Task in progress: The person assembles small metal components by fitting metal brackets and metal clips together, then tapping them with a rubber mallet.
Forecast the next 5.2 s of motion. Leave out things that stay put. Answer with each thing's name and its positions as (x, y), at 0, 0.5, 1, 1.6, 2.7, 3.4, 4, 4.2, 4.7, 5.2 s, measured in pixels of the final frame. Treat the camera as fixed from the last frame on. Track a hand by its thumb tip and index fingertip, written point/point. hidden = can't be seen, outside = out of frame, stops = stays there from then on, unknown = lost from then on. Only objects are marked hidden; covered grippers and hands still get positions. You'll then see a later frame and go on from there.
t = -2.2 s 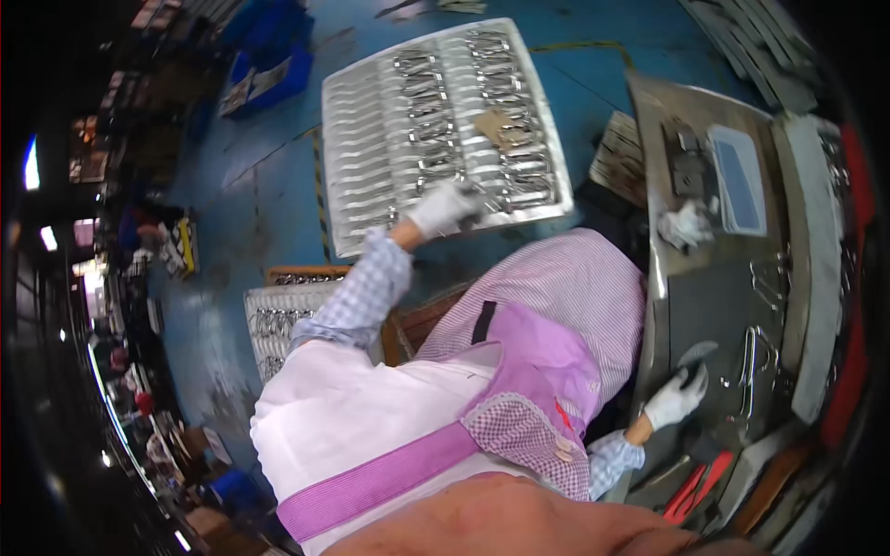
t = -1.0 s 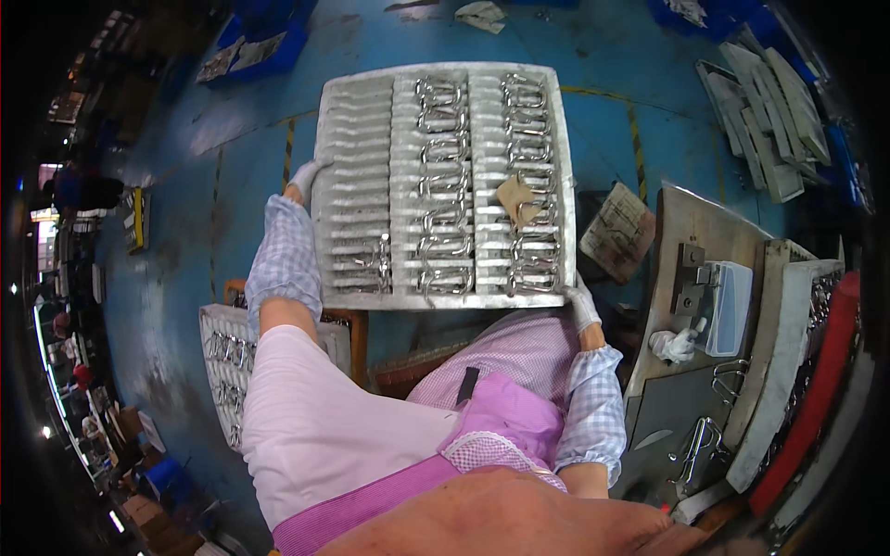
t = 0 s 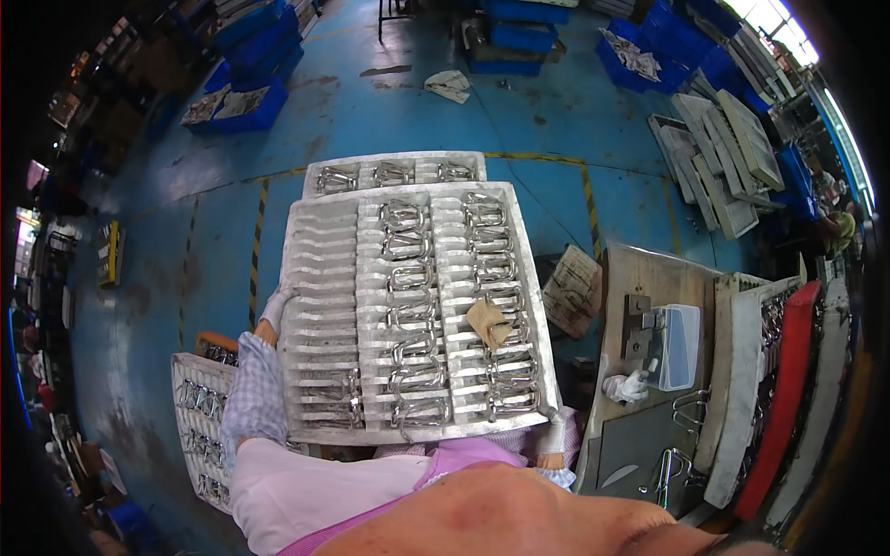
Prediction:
white foam tray of metal parts: (414, 313) (404, 311) (408, 299) (411, 243) (418, 270) stops
half-moon metal plate: (619, 475) (619, 475) (619, 475) (619, 475) (623, 471) (603, 490) (628, 480) (628, 480) (628, 480) (617, 486)
black rubber mallet: (624, 537) (624, 537) (624, 537) (624, 537) (624, 537) (624, 537) (619, 532) (632, 526) (614, 522) (625, 530)
bent chrome metal bracket: (666, 477) hidden hidden hidden (602, 440) (572, 467) (611, 441) (631, 445) (607, 451) (593, 474)
left hand: (297, 293)/(301, 284) (298, 291)/(303, 284) (294, 288)/(289, 274) (298, 219)/(289, 214) (612, 453)/(616, 442) (596, 459)/(589, 467) (613, 445)/(608, 431) (624, 451)/(613, 445) (597, 455)/(598, 446) (595, 458)/(589, 460)
right hand: (543, 411)/(537, 397) (548, 408)/(537, 401) (552, 404)/(541, 397) (512, 340)/(517, 328) (625, 476)/(632, 478) (597, 491)/(616, 480) (603, 541)/(610, 547) (626, 528)/(614, 523) (607, 532)/(613, 530) (605, 481)/(621, 476)

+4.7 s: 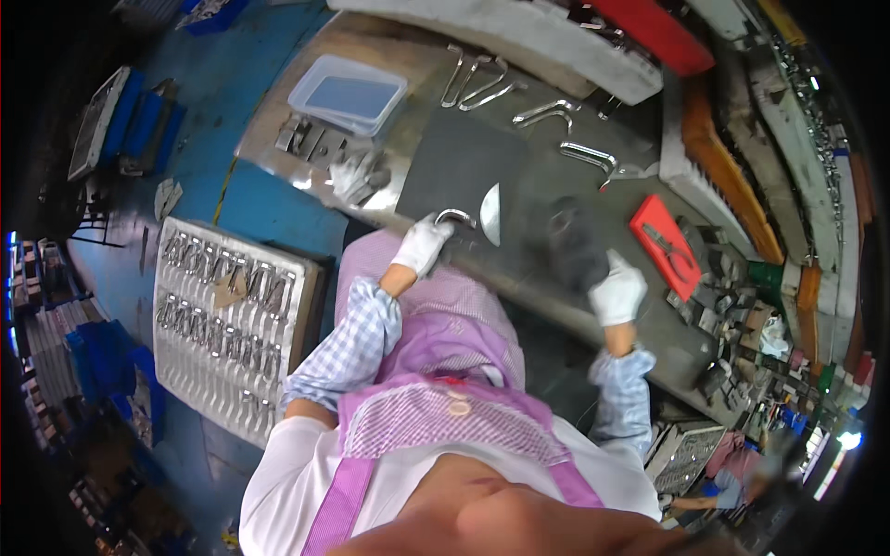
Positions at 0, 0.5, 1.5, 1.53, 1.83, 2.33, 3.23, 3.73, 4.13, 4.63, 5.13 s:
half-moon metal plate: (491, 214) (499, 229) (431, 250) (435, 237) (488, 196) (505, 193) (478, 198) stops
black rubber mallet: (577, 246) (600, 239) (600, 239) (600, 239) (600, 239) (600, 239) (600, 239) (603, 238) (601, 233) (570, 191) (588, 217)
bent chrome metal bracket: (452, 218) (441, 261) (417, 272) (420, 272) (282, 310) (244, 376) (233, 400) stops
bent chrome metal bracket: (547, 114) (547, 114) (547, 114) (547, 114) (547, 114) (547, 114) (517, 134) (487, 255) (481, 251) (432, 224) (445, 234)
left hand: (452, 232)/(449, 223) (434, 246)/(448, 247) (413, 250)/(427, 256) (415, 249)/(428, 257) (282, 305)/(295, 311) (243, 392)/(241, 389) (410, 220)/(415, 206) (479, 227)/(464, 215) (485, 245)/(467, 232) (438, 205)/(448, 213) (449, 229)/(448, 232)
right hand: (581, 265)/(586, 255) (490, 238)/(506, 211) (441, 262)/(443, 226) (446, 251)/(449, 217) (496, 202)/(501, 181) (509, 204)/(509, 180) (517, 147)/(512, 137) (592, 267)/(623, 254) (588, 262)/(624, 252) (563, 229)/(549, 227) (594, 241)/(604, 229)

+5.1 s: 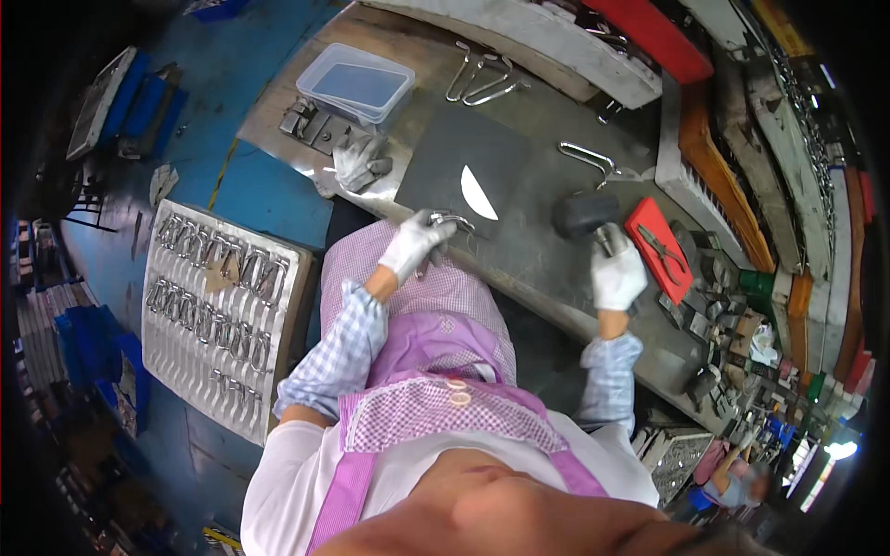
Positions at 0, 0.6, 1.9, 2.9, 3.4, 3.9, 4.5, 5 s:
half-moon metal plate: (477, 195) (445, 242) (479, 206) (479, 206) (479, 206) (455, 222) (432, 242) (465, 211)
black rubber mallet: (587, 214) (585, 222) hidden (592, 214) (543, 239) (574, 213) stops
bent chrome metal bracket: (448, 222) (425, 264) (212, 363) (204, 371) stops
bent chrome metal bracket: (588, 158) (588, 158) (619, 162) (439, 196) (444, 207) (416, 247) (416, 264) (213, 333)
left hand: (450, 220)/(449, 224) (422, 242)/(434, 241) (212, 369)/(208, 362) (431, 216)/(430, 209) (434, 224)/(431, 215) (407, 225)/(426, 234) (410, 241)/(424, 247) (231, 311)/(235, 312)
right hand: (591, 240)/(602, 227) (443, 256)/(451, 219) (632, 180)/(637, 165) (584, 238)/(591, 237) (562, 254)/(568, 246) (452, 229)/(463, 202) (428, 263)/(431, 224) (515, 206)/(520, 187)

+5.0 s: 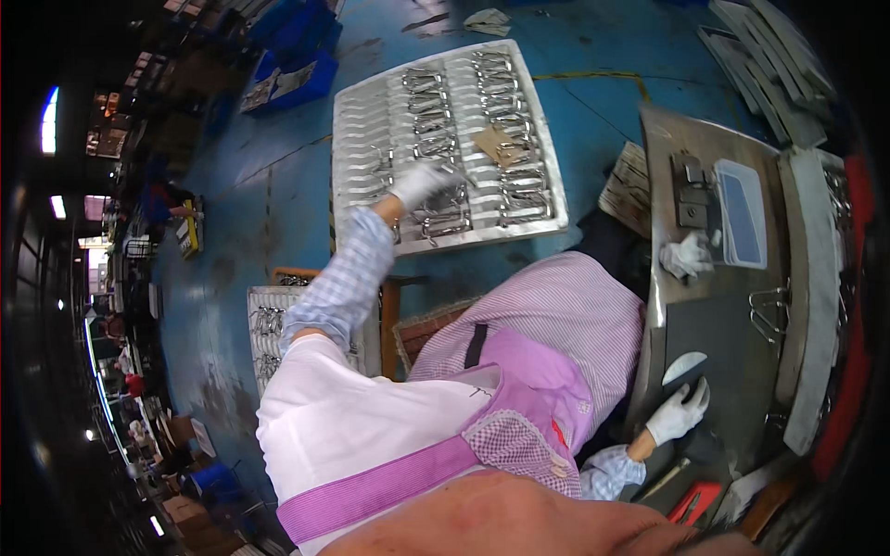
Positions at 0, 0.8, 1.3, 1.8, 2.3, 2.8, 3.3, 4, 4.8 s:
half-moon metal plate: (683, 367) (683, 367) (683, 367) (683, 367) (683, 367) (683, 367) (683, 367) (661, 359) (699, 347)
black rubber mallet: (702, 452) (702, 452) (702, 452) (702, 452) (702, 452) (716, 415) (703, 441) (750, 432) (750, 432)
bent chrome metal bracket: (453, 175) (381, 164) (368, 157) hidden hidden hidden hidden hidden hidden
bent chrome metal bracket: (769, 321) (769, 321) (769, 321) (772, 314) (714, 371) (682, 318) (669, 320) (632, 346) (614, 306)
left hand: (473, 176)/(469, 178) (372, 171)/(376, 164) (364, 168)/(366, 164) (482, 170)/(500, 163) (678, 371)/(713, 358) (666, 327)/(670, 316) (652, 334)/(643, 317) (652, 328)/(650, 340) (631, 281)/(620, 305)
right hand: (692, 392)/(707, 387) (711, 380)/(717, 367) (720, 343)/(722, 332) (763, 326)/(763, 321) (696, 380)/(699, 377) (695, 436)/(692, 433) (689, 459)/(703, 458) (659, 365)/(683, 351) (698, 347)/(712, 341)

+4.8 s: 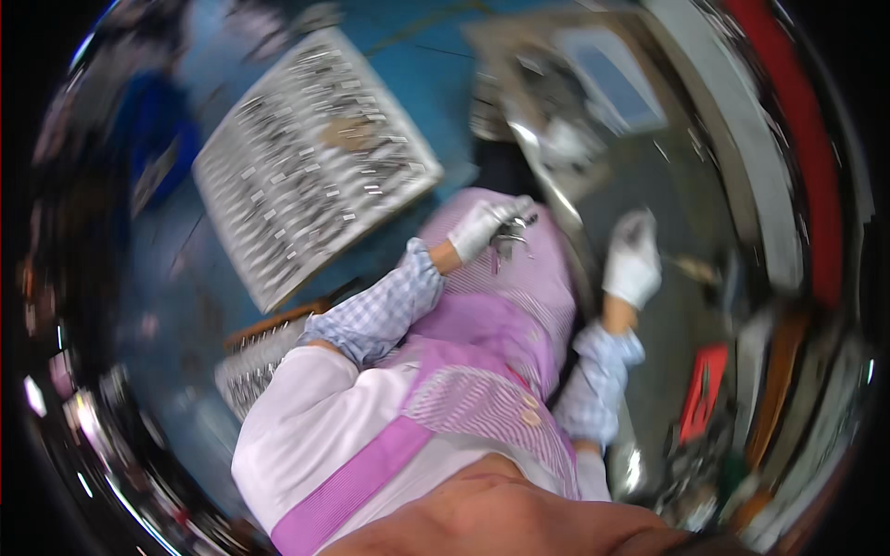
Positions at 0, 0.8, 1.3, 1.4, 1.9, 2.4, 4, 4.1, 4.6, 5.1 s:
half-moon metal plate: (629, 229) (639, 233) (639, 233) (639, 233) (639, 233) (639, 233) (585, 264) (587, 262) (635, 280) (628, 278)
black rubber mallet: (730, 282) (730, 282) (721, 289) (705, 314) (700, 316) (708, 290) (701, 338) (701, 338) (693, 335) (646, 253)
bent chrome metal bracket: (512, 232) (254, 177) hidden hidden hidden hidden hidden hidden hidden hidden
bent chrome metal bracket: (689, 145) (689, 145) (689, 145) (689, 145) (689, 124) (616, 207) (544, 267) (546, 267) (612, 225) (600, 225)
left hand: (516, 201)/(520, 227) (246, 180)/(245, 173) (414, 114)/(429, 92) (592, 174)/(613, 153) (671, 144)/(673, 134) (602, 209)/(593, 212) (549, 254)/(561, 249) (557, 251)/(565, 250) (601, 227)/(588, 217) (596, 226)/(573, 212)
right hand: (625, 230)/(640, 218) (695, 353)/(714, 353) (693, 320)/(705, 327) (675, 339)/(691, 344) (666, 338)/(683, 340) (680, 307)/(677, 302) (566, 276)/(591, 239) (570, 275)/(597, 241) (672, 357)/(690, 357) (641, 293)/(652, 286)

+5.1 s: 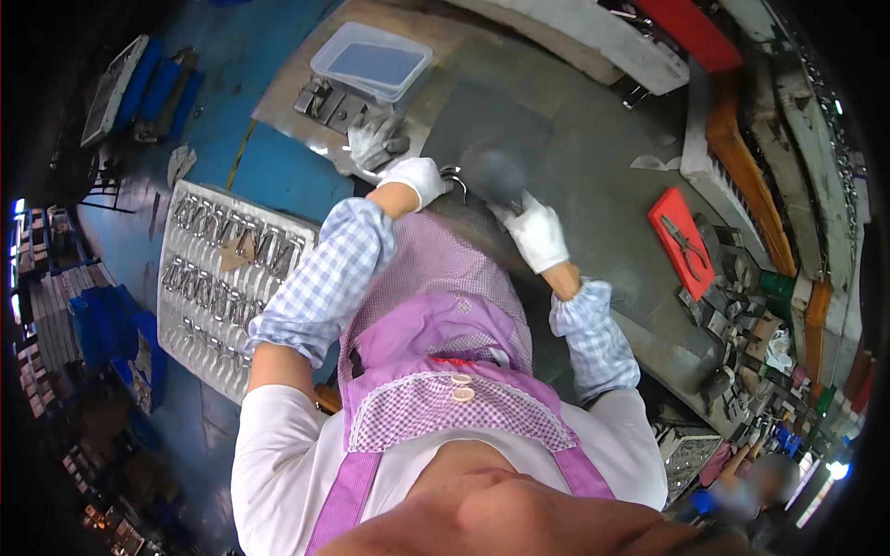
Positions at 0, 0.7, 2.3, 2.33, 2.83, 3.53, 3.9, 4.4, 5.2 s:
half-moon metal plate: (500, 206) (496, 209) (505, 150) (498, 149) (501, 147) (492, 161) stops
black rubber mallet: (494, 174) (612, 186) (612, 186) (612, 186) (612, 186) (612, 186) (612, 186) (612, 186) (590, 174)
bent chrome metal bracket: (453, 181) (450, 238) (191, 346) (179, 349) (176, 335) hidden hidden hidden hidden
bent chrome metal bracket: (634, 96) (634, 96) (634, 96) (634, 96) (634, 96) (634, 96) (636, 97) (515, 219) (444, 167)
left hand: (451, 184)/(427, 187) (444, 210)/(459, 231) (192, 314)/(206, 319) (179, 328)/(190, 329) (181, 320)/(177, 325) (171, 282)/(171, 281) (231, 230)/(228, 219) (522, 186)/(533, 193) (439, 181)/(427, 183)
right hand: (521, 209)/(531, 195) (495, 221)/(510, 194) (509, 155)/(510, 131) (507, 154)/(507, 130) (506, 158)/(502, 132) (570, 138)/(567, 122) (620, 113)/(620, 100) (540, 227)/(546, 199) (524, 207)/(524, 191)

